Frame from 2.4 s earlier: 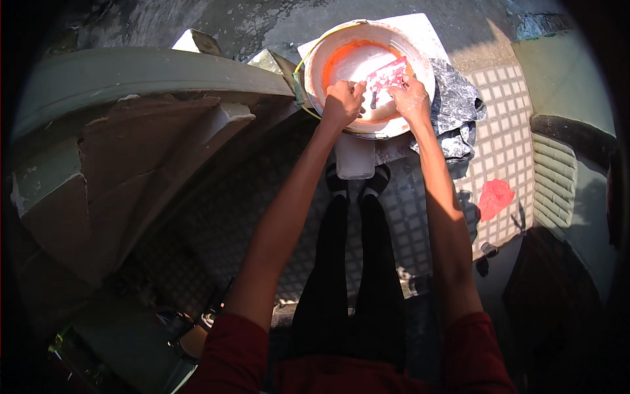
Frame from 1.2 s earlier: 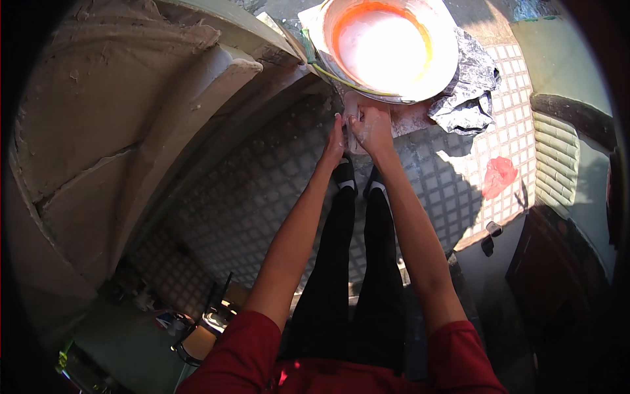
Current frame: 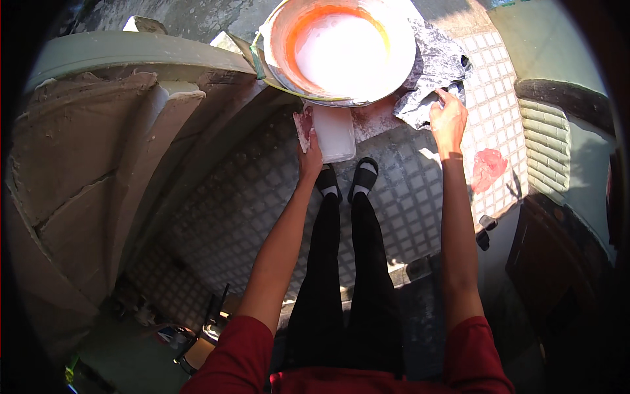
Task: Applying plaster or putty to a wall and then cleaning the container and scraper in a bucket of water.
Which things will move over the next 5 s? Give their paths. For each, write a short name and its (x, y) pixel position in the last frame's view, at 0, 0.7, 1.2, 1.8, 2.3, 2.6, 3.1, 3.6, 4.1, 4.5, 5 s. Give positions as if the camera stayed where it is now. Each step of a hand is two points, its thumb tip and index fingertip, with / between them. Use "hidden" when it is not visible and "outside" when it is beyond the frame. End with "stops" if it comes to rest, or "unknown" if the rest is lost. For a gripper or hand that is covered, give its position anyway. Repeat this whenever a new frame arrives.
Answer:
clear rectangular plastic container: (334, 133) (348, 139) (356, 138) (368, 142) (391, 142) (398, 137) (390, 137) (385, 140) (381, 138) (382, 139) (378, 142)
flat red plaster-stained scraper: (303, 128) (315, 134) (323, 131) (335, 136) (359, 132) (363, 128) (356, 131) (353, 133) (347, 132) (348, 133) (342, 137)
left hand: (312, 130)/(310, 126) (324, 137)/(323, 133) (332, 132)/(332, 130) (341, 141)/(341, 138) (368, 137)/(365, 130) (374, 133)/(370, 128) (366, 135)/(361, 124) (360, 138)/(360, 133) (354, 138)/(357, 142) (354, 139)/(358, 146) (351, 141)/(353, 140)
right hand: (438, 103)/(440, 90) (416, 84)/(419, 77) (409, 96)/(412, 81) (424, 82)/(424, 77) (445, 92)/(444, 89) (438, 105)/(438, 95) (397, 138)/(399, 121) (388, 148)/(385, 128) (435, 110)/(436, 100) (420, 79)/(421, 76) (415, 87)/(417, 86)

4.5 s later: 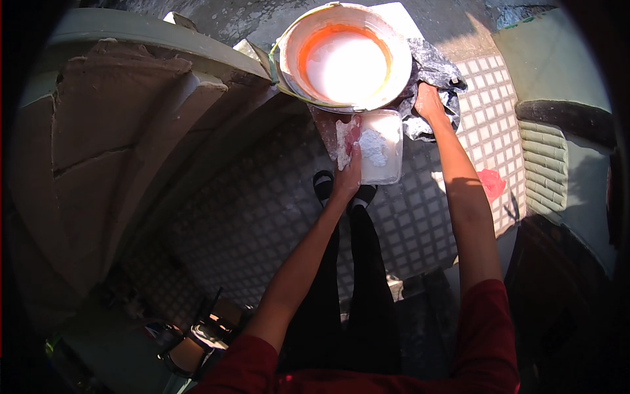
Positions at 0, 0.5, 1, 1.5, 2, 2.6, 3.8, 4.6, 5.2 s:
clear rectangular plastic container: (379, 147) (376, 150) (377, 151) (386, 151) (395, 152) (400, 146) (393, 148) (388, 152) (382, 153)
flat red plaster-stained scraper: (348, 140) (343, 143) (345, 144) (356, 144) (366, 145) (371, 139) (361, 143) (357, 148) (350, 148)
left hand: (353, 145)/(357, 153) (350, 147)/(353, 147) (351, 148)/(352, 148) (361, 148)/(363, 148) (372, 148)/(374, 151) (378, 143)/(377, 140) (368, 147)/(367, 143) (364, 151)/(365, 148) (358, 152)/(357, 148)
right hand: (420, 96)/(421, 93) (415, 104)/(418, 103) (406, 109)/(406, 105) (430, 98)/(429, 96) (437, 104)/(437, 100) (413, 130)/(418, 120) (406, 154)/(410, 137) (404, 91)/(407, 84) (403, 107)/(406, 107)

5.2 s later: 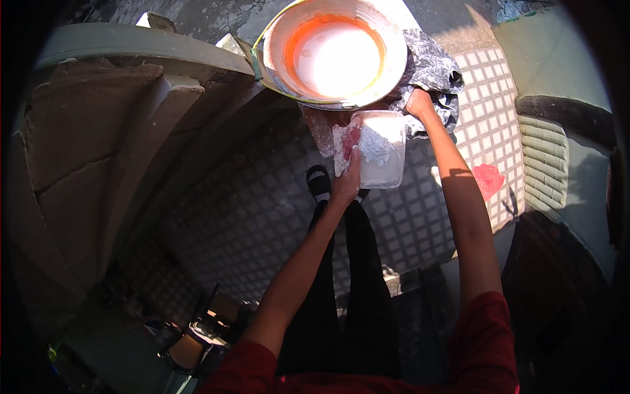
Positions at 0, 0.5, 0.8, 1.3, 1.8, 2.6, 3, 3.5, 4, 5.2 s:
clear rectangular plastic container: (380, 150) (392, 148) (392, 146) (386, 147) (379, 154) (325, 192) (284, 224) (270, 220) (220, 238) (147, 288)
flat red plaster-stained scraper: (346, 145) (359, 143) (359, 141) (353, 142) (344, 152) (277, 202) (238, 236) (216, 229) (142, 312) (116, 340)
left hand: (354, 149)/(354, 144) (367, 145)/(365, 143) (366, 144)/(368, 142) (360, 145)/(360, 142) (350, 157)/(356, 152) (283, 216)/(301, 200) (238, 254)/(265, 228) (221, 253)/(241, 223) (213, 271)/(197, 229) (137, 297)/(135, 259)
right hand: (404, 100)/(407, 99) (433, 103)/(441, 99) (421, 124)/(426, 112) (392, 159)/(397, 140) (386, 173)/(383, 154) (323, 245)/(316, 238) (258, 304)/(257, 295) (228, 347)/(202, 323) (145, 323)/(112, 275) (112, 359)/(89, 319)

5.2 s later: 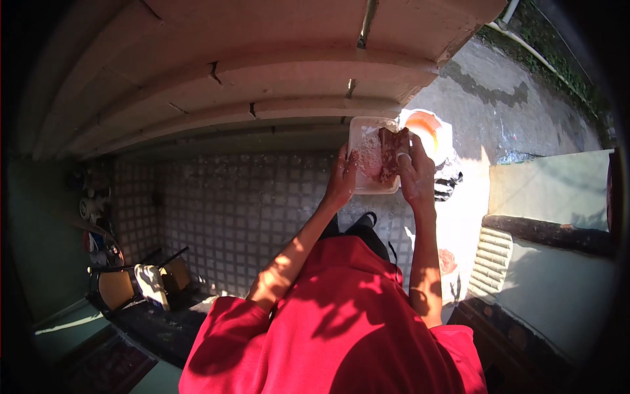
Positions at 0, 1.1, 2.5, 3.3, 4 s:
clear rectangular plastic container: (374, 156) (353, 156) (324, 170) (256, 182) (227, 194)
flat red plaster-stained scraper: (393, 153) (367, 154) (318, 181) (246, 180) (216, 194)
left hand: (354, 156)/(354, 143) (328, 162)/(330, 150) (304, 183)/(310, 176) (236, 199)/(240, 185) (214, 212)/(215, 200)
right hand: (404, 153)/(406, 137) (373, 155)/(373, 146) (323, 190)/(319, 170) (250, 183)/(251, 168) (216, 194)/(220, 185)

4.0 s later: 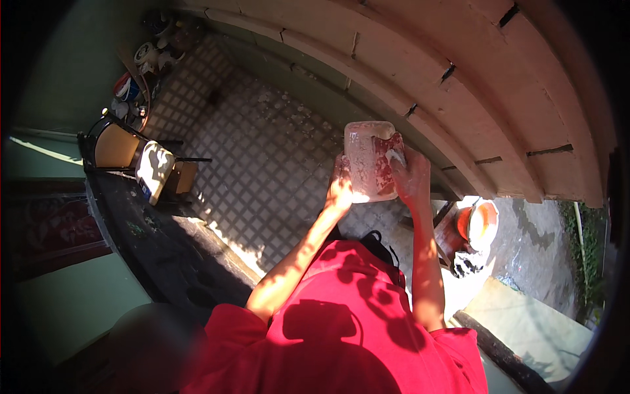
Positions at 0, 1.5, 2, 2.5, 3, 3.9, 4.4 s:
clear rectangular plastic container: (371, 162) (359, 158) (353, 154) (339, 151) (332, 142) (316, 114) hidden
flat red plaster-stained scraper: (388, 161) (356, 157) (344, 150) (330, 152) (354, 128) (309, 105) (313, 87)
left hand: (346, 166)/(348, 154) (335, 157)/(340, 150) (327, 156)/(332, 147) (312, 156)/(317, 146) (304, 149)/(307, 139) (294, 125)/(294, 118) unknown
right hand: (394, 162)/(394, 156) (364, 159)/(373, 165) (348, 155)/(356, 153) (332, 162)/(339, 138) (356, 143)/(357, 133) (311, 101)/(316, 95) (313, 85)/(318, 81)

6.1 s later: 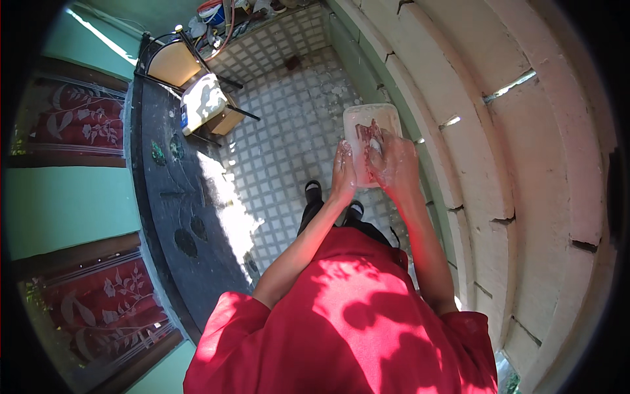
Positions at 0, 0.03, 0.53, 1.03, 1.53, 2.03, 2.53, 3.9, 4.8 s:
clear rectangular plastic container: (372, 145) (372, 145) (356, 127) (329, 116) (319, 116) (317, 117) (322, 115) (316, 78) (304, 22)
flat red plaster-stained scraper: (370, 149) (371, 148) (347, 124) (332, 102) (300, 109) (294, 106) (318, 107) (307, 45) (287, 4)
left hand: (348, 148)/(349, 138) (346, 148)/(348, 137) (322, 129)/(326, 122) (300, 113)/(308, 106) (293, 114)/(303, 106) (291, 112)/(303, 109) (294, 111)/(303, 106) (299, 92)/(292, 79) (281, 23)/(290, 26)
right hand: (371, 148)/(378, 139) (372, 146)/(379, 137) (351, 122)/(361, 117) (334, 101)/(347, 100) (303, 107)/(312, 94) (296, 103)/(310, 103) (320, 104)/(333, 103) (304, 42)/(314, 42) (288, 0)/(293, 1)

